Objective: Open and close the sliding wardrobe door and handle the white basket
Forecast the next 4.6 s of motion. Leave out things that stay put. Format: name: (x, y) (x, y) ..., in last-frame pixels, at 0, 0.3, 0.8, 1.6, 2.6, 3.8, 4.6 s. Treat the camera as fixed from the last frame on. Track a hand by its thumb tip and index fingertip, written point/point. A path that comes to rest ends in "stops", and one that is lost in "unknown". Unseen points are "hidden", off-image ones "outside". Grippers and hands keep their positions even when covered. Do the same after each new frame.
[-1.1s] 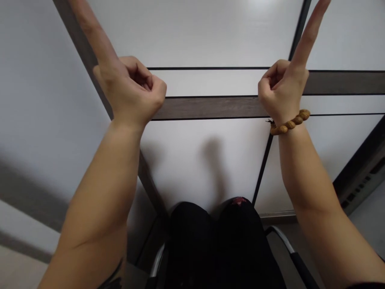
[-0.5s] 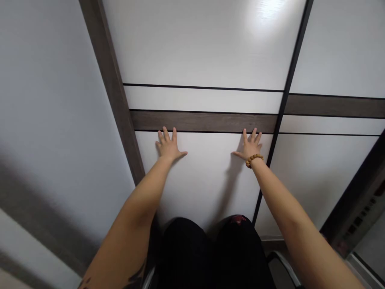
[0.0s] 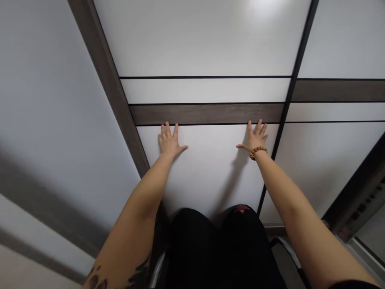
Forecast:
white sliding wardrobe door with brown stripe: (208, 114) (215, 114) (225, 114) (232, 114) (232, 109) (238, 112) (241, 127)
left hand: (187, 146)/(174, 124) (177, 150)/(160, 133) unknown
right hand: (234, 145)/(250, 121) (238, 146)/(255, 122) (236, 147)/(255, 129) (217, 156)/(231, 136) (168, 162)/(175, 142) (197, 162)/(202, 149) (215, 158)/(220, 151)

